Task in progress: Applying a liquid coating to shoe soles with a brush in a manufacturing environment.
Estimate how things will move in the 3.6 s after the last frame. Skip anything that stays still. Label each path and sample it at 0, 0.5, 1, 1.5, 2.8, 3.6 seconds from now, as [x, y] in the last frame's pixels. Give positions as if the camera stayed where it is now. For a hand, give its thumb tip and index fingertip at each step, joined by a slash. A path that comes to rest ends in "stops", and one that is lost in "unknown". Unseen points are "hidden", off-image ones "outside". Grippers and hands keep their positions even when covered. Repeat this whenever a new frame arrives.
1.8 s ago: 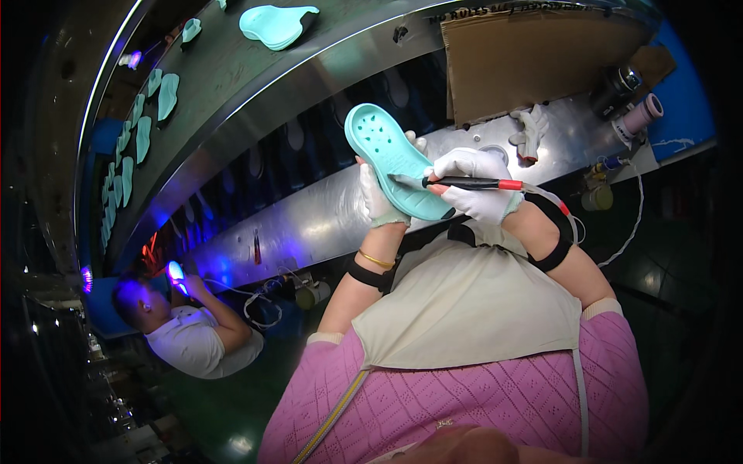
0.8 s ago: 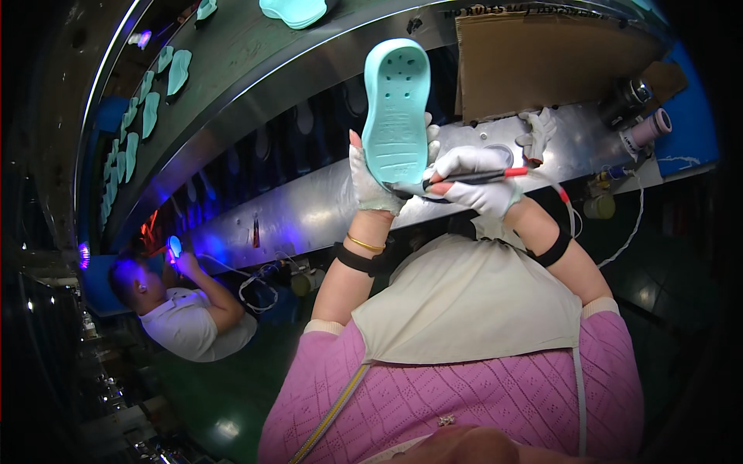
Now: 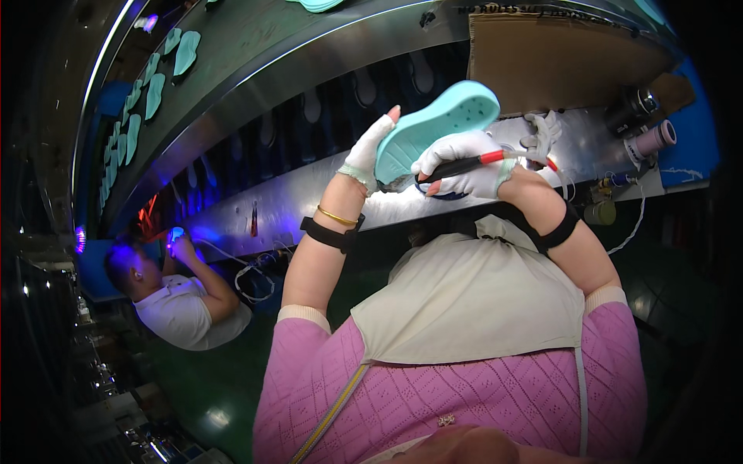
black and red brush with hose: [453, 168] [477, 146] [465, 145] [465, 116] [480, 119] [488, 131]
turquoise shoe sole: [432, 130] [420, 147] [403, 128] [407, 137] [354, 104] [248, 31]
left hand: [382, 110]/[413, 119] [390, 118]/[413, 126] [363, 133]/[408, 120] [369, 142]/[421, 127] [304, 119]/[365, 97] [197, 80]/[193, 75]
right hand: [433, 191]/[432, 177] [458, 176]/[451, 161] [431, 152]/[437, 149] [444, 110]/[450, 109] [459, 112]/[454, 124] [473, 119]/[469, 122]

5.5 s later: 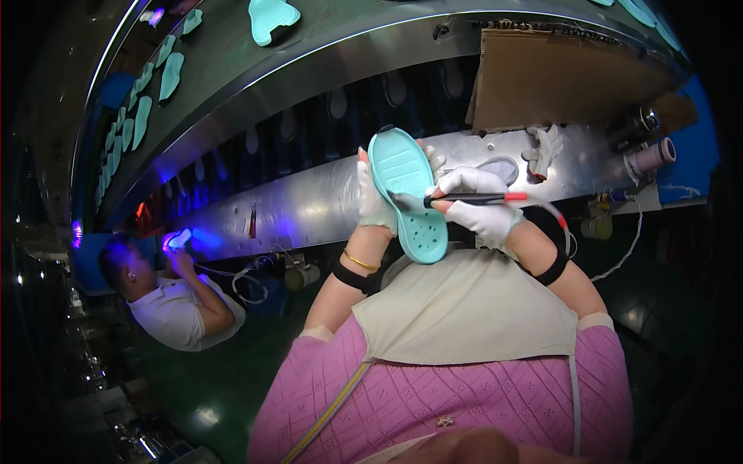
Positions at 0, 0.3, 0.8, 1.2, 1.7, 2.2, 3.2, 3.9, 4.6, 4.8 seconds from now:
black and red brush with hose: [464, 198] [475, 209] [473, 196] [464, 207] [459, 192] [488, 157] [464, 190] [463, 200] [462, 206] [467, 189]
turquoise shoe sole: [409, 195] [414, 187] [376, 165] [402, 173] [405, 172] [358, 162] [398, 168] [395, 137] [406, 140] [409, 138]
left hand: [353, 149]/[419, 140] [375, 181]/[432, 169] [329, 179]/[402, 138] [354, 166]/[422, 150] [385, 141]/[414, 151] [287, 146]/[349, 113] [353, 158]/[396, 133] [356, 153]/[401, 123] [357, 137]/[413, 129] [360, 135]/[414, 129]
right hand: [441, 203]/[442, 195] [451, 211]/[455, 202] [445, 209]/[447, 196] [449, 236]/[445, 224] [441, 211]/[446, 209] [464, 170]/[465, 155] [440, 199]/[438, 192] [436, 205]/[440, 195] [434, 221]/[437, 212] [439, 200]/[441, 191]

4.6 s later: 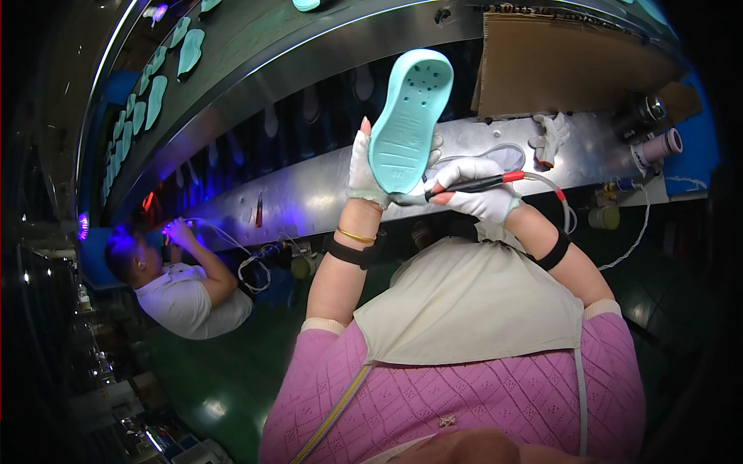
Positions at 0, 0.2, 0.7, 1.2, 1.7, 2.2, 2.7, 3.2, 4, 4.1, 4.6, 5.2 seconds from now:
black and red brush with hose: [464, 186] [470, 169] [458, 171] [454, 170] [457, 178] [472, 143] [463, 160] [479, 149] [509, 130] [521, 132] [509, 133] [491, 138]
turquoise shoe sole: [409, 122] [411, 120] [419, 126] [428, 145] [406, 130] [414, 142] [406, 147] [401, 140] [279, 9] stops
turquoise shoe sole: [189, 52] [189, 52] [189, 52] [189, 52] [189, 52] [189, 52] [189, 52] [189, 52] [189, 52] [189, 52] [217, 22] [490, 250]
left hand: [360, 118]/[415, 111] [362, 117]/[417, 111] [369, 114]/[412, 113] [404, 121]/[426, 132] [367, 130]/[415, 121] [374, 148]/[420, 132] [369, 146]/[424, 136] [361, 143]/[396, 128] [218, 30]/[218, 27] [216, 40]/[209, 31] [174, 74]/[176, 75] [329, 135]/[370, 147]
right hand: [437, 201]/[440, 191] [441, 179]/[444, 170] [435, 186]/[435, 168] [444, 190]/[436, 179] [432, 185]/[435, 180] [440, 146]/[445, 145] [446, 158]/[447, 149] [452, 158]/[456, 151] [492, 114]/[486, 121] [501, 116]/[497, 122] [485, 122]/[484, 128] [461, 149]/[461, 133]

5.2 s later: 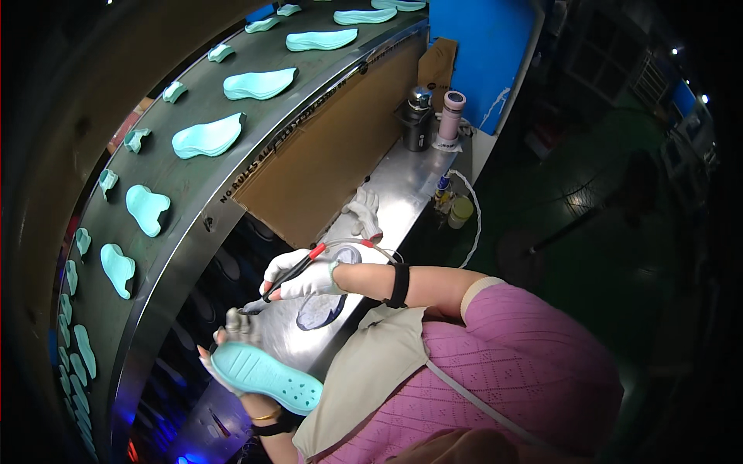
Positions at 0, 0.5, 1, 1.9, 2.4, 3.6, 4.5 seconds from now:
black and red brush with hose: [290, 276] [289, 271] [279, 310] [313, 308] [302, 321] [287, 296] [295, 316]
turquoise shoe sole: [267, 377] [285, 330] [266, 341] [253, 340] [234, 339] [246, 352] [255, 335]
left hand: [199, 349]/[224, 342] [237, 326]/[258, 291] [226, 342]/[241, 309] [237, 358]/[262, 311] [215, 360]/[246, 308] [219, 345]/[246, 321] [233, 343]/[247, 308]
right hand: [276, 301]/[270, 290] [276, 287]/[272, 275] [269, 326]/[263, 318] [301, 331]/[299, 323] [298, 340]/[290, 331] [282, 309]/[274, 299] [285, 334]/[280, 328]

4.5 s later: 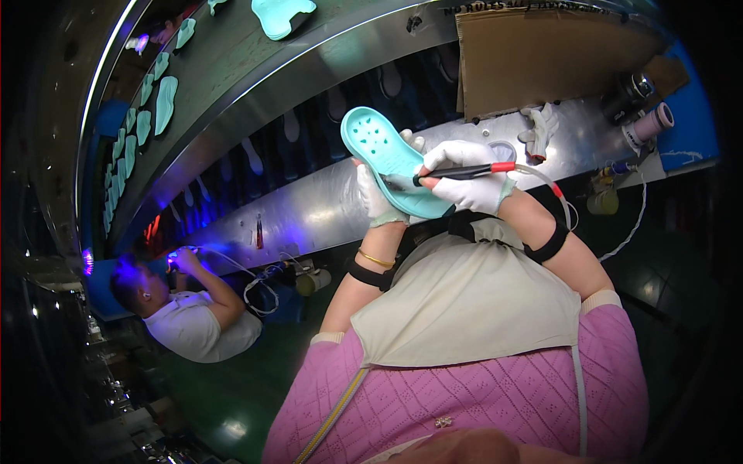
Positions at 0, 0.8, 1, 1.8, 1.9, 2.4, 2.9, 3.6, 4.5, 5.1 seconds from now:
black and red brush with hose: [453, 173] [470, 166] [458, 203] [459, 195] [447, 191] [440, 181] [444, 170] [448, 153] [440, 175] [441, 168]
turquoise shoe sole: [392, 164] [390, 146] [387, 144] [386, 140] [398, 145] [409, 164] [391, 146] [383, 156] [375, 170] [360, 160]
left hand: [351, 158]/[389, 130] [341, 161]/[387, 125] [347, 161]/[392, 126] [334, 146]/[389, 127] [346, 144]/[394, 136] [380, 147]/[405, 156] [349, 145]/[395, 137] [344, 167]/[385, 140] [336, 179]/[386, 157] [324, 175]/[353, 143]
right hand: [427, 183]/[426, 174] [440, 173]/[443, 165] [432, 205]/[434, 195] [432, 213]/[432, 199] [423, 209]/[422, 191] [426, 206]/[417, 197] [418, 190]/[417, 180] [415, 159]/[418, 155] [419, 180]/[418, 168] [413, 181]/[421, 182]

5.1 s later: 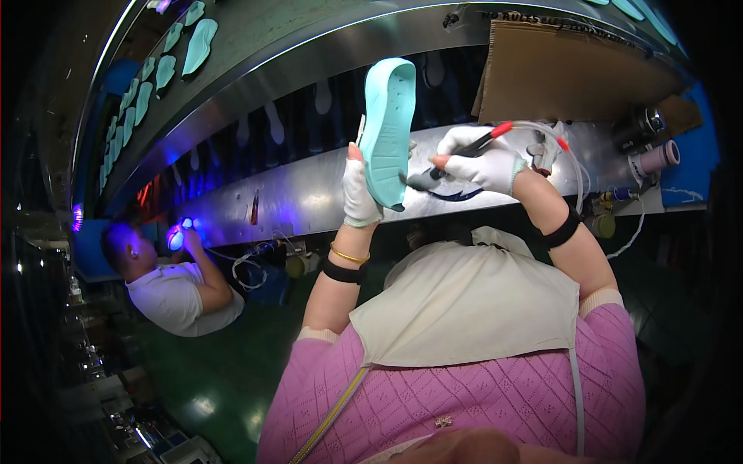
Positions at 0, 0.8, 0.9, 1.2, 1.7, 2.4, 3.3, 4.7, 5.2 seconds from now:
black and red brush with hose: [464, 153] [464, 87] [466, 97] [473, 97] [484, 129] [498, 134] [451, 161] [463, 188] [456, 192]
turquoise shoe sole: [388, 133] [371, 116] [361, 111] [275, 12] [280, 7] stops
turquoise shoe sole: [200, 45] [200, 45] [200, 45] [200, 45] [203, 48] [371, 216] [413, 175] [372, 144] [405, 151]
left hand: [350, 142]/[380, 118] [327, 124]/[364, 99] [310, 117]/[353, 92] [225, 22]/[257, 15] [196, 84]/[193, 77] [289, 140]/[326, 144] [354, 137]/[399, 116] [321, 155]/[399, 122] [374, 132]/[412, 132]
right hand: [436, 162]/[443, 164] [443, 95]/[444, 87] [443, 101]/[442, 93] [449, 103]/[449, 93] [461, 138]/[462, 122] [473, 140]/[475, 124] [427, 161]/[427, 150] [437, 198]/[438, 183] [435, 209]/[437, 200]

